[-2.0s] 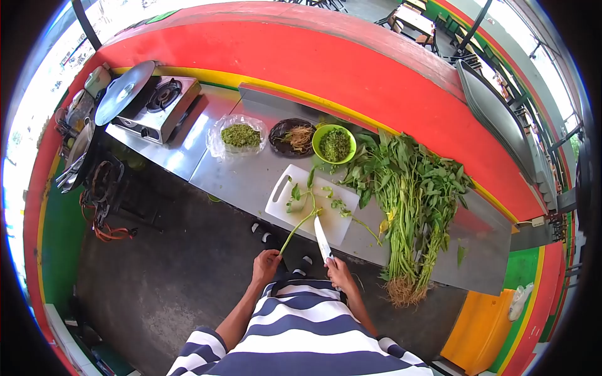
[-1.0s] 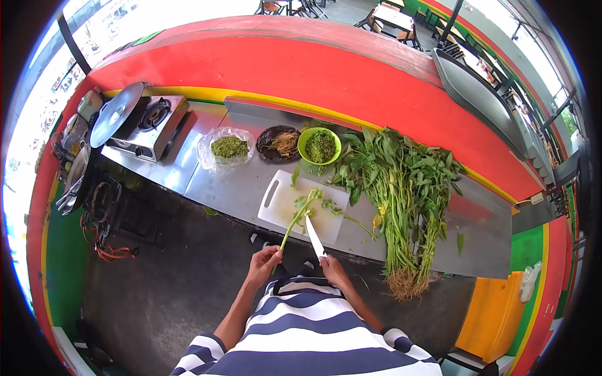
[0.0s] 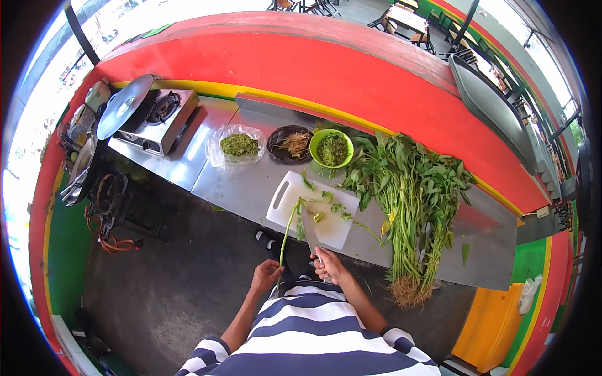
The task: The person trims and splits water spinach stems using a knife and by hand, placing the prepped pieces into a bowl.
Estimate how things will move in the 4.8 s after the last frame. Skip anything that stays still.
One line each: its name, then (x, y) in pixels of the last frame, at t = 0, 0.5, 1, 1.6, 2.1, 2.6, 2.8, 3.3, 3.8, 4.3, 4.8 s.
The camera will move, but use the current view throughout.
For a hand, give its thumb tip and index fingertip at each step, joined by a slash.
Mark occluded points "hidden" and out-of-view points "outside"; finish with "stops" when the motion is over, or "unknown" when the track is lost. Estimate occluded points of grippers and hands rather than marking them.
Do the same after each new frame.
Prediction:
long water spinach stem: (285, 239) (284, 238) (286, 237) (284, 238) (282, 240) (283, 242) (284, 242) (283, 242) (276, 240) (284, 228) (266, 226)
left hand: (283, 269)/(279, 267) (283, 269)/(280, 268) (284, 271)/(281, 270) (287, 227)/(289, 229) (289, 226)/(288, 224) (289, 228)/(289, 226) (289, 229)/(290, 227) (288, 229)/(288, 227) (288, 219)/(287, 219) (298, 203)/(299, 200) (286, 224)/(290, 215)

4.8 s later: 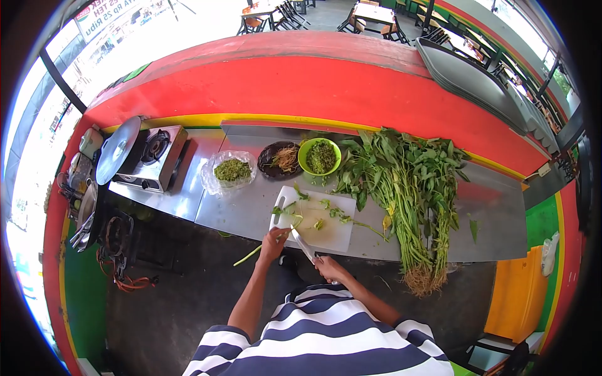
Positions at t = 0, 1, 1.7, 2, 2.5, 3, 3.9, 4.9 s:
kitchen knife: (309, 252) (316, 246) (314, 244) (322, 244) (372, 207) (338, 220) (339, 218) (356, 205)
long water spinach stem: (268, 242) (267, 249) (268, 255) (280, 244) (284, 235) (279, 243) (302, 233) (312, 218)
thin leafy water spinach sprig: (350, 220) (350, 220) (350, 220) (350, 220) (364, 205) (363, 212) stops
left hand: (287, 236)/(289, 228) (286, 242)/(287, 239) (292, 248)/(292, 246) (281, 243)/(281, 241) (287, 234)/(287, 234) (300, 230)/(291, 220) (294, 202)/(303, 206) (330, 236)/(333, 213)
right hand: (313, 258)/(318, 268) (323, 256)/(330, 255) (320, 254)/(327, 253) (329, 255)/(335, 255) (368, 221)/(376, 215) (340, 229)/(344, 223) (338, 235)/(340, 240) (346, 242)/(347, 240)

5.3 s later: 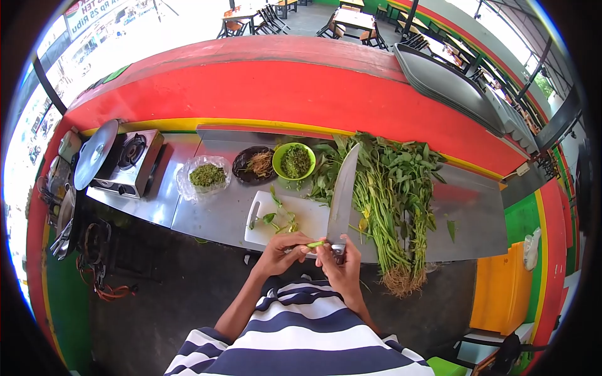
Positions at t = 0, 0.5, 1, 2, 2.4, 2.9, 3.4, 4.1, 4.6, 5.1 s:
kitchen knife: (340, 205) (321, 219) (308, 224) (305, 225) (307, 226) (305, 224) (299, 231) (291, 232) (282, 238) (273, 239)
long water spinach stem: (307, 246) (294, 240) (292, 241) (296, 242) (299, 240) (298, 241) (292, 235) (287, 252) (278, 252) (270, 260)
left hand: (308, 249)/(316, 243) (290, 243)/(298, 237) (292, 245)/(295, 237) (295, 245)/(297, 236) (298, 244)/(301, 236) (297, 244)/(300, 237) (290, 238)/(293, 235) (284, 255)/(287, 250) (272, 256)/(278, 254) (264, 266)/(268, 266)
right hand: (319, 249)/(323, 245) (317, 263)/(317, 251) (308, 271)/(310, 258) (308, 267)/(311, 252) (310, 268)/(312, 256) (309, 268)/(312, 257) (306, 274)/(310, 264) (297, 280)/(301, 270) (290, 285)/(291, 274) (281, 286)/(281, 275)

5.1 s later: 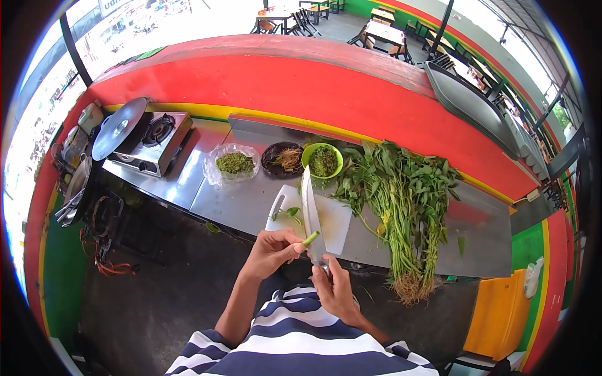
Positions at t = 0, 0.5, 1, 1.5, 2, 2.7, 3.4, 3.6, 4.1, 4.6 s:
kitchen knife: (311, 222) (309, 225) (320, 223) (318, 225) (324, 226) (327, 225) (343, 216) (338, 217) (348, 214) (334, 220)
long water spinach stem: (307, 242) (308, 234) (312, 239) (313, 239) (318, 240) (324, 236) (335, 240) (335, 233) (338, 232) (336, 225)
left hand: (301, 247)/(304, 248) (302, 238)/(305, 241) (304, 241)/(308, 247) (305, 241)/(310, 242) (309, 241)/(313, 246) (316, 235)/(319, 240) (326, 243)/(329, 244) (326, 235)/(328, 238) (329, 239)/(332, 239) (326, 229)/(329, 236)
right hand: (314, 269)/(314, 259) (313, 270)/(312, 260) (319, 269)/(315, 259) (318, 271)/(315, 261) (322, 271)/(320, 263) (324, 270)/(324, 262) (335, 262)/(333, 257) (333, 262)/(332, 257) (340, 260)/(338, 256) (333, 263)/(331, 259)

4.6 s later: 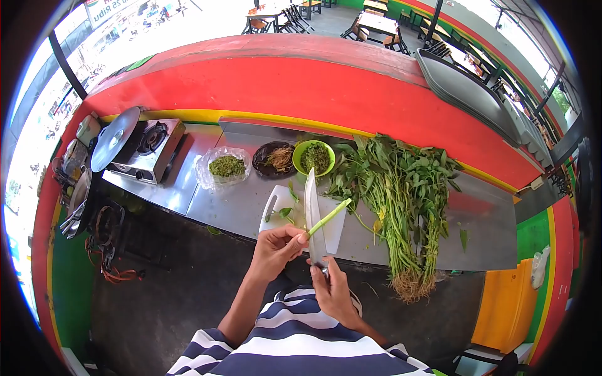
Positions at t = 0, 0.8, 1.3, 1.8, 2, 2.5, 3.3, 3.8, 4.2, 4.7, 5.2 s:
kitchen knife: (314, 224) (319, 222) (329, 218) (317, 223) (329, 220) (322, 221) (328, 221) (317, 224) (312, 223) (323, 221) (322, 223)
long water spinach stem: (314, 229) (324, 233) (327, 234) (324, 222) (333, 236) (332, 225) (334, 224) (330, 218) (333, 223) (338, 225) (345, 220)
left hand: (303, 234)/(307, 241) (312, 241)/(316, 242) (311, 244)/(315, 247) (305, 237)/(310, 242) (311, 250)/(318, 246) (312, 245)/(316, 241) (313, 247)/(318, 248) (306, 247)/(312, 245) (305, 251)/(310, 249) (310, 253)/(313, 253) (319, 246)/(323, 246)
right hand: (314, 268)/(312, 264) (319, 267)/(318, 264) (325, 263)/(324, 261) (318, 268)/(316, 264) (323, 266)/(322, 263) (321, 266)/(320, 262) (322, 268)/(322, 264) (314, 271)/(312, 267) (310, 270)/(313, 264) (319, 266)/(319, 262) (321, 268)/(319, 264)

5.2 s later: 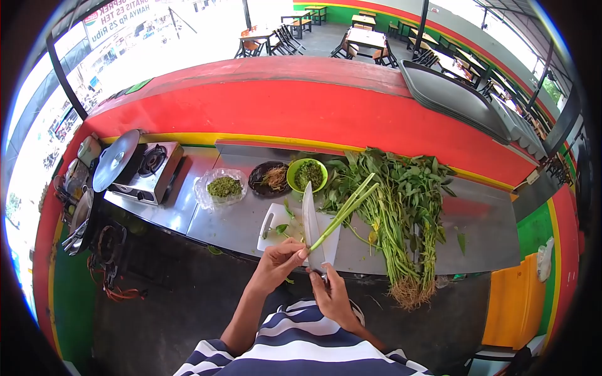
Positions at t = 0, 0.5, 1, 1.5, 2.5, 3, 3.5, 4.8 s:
kitchen knife: (311, 233) (313, 235) (317, 244) (318, 246) (276, 254) (253, 281) (245, 294) (333, 249)
long water spinach stem: (331, 228) (332, 234) (332, 244) (334, 247) (280, 271) (265, 286) (252, 300) (355, 252)
left hand: (307, 253)/(312, 253) (306, 256)/(310, 255) (311, 261)/(316, 258) (308, 263)/(310, 257) (252, 282)/(258, 274) (235, 296)/(244, 290) (226, 312)/(232, 310) (326, 268)/(327, 261)
right hand: (312, 276)/(311, 272) (314, 276)/(312, 274) (317, 283)/(314, 282) (314, 286)/(311, 283) (270, 297)/(268, 295) (246, 318)/(246, 317) (235, 328)/(235, 327) (334, 287)/(330, 286)

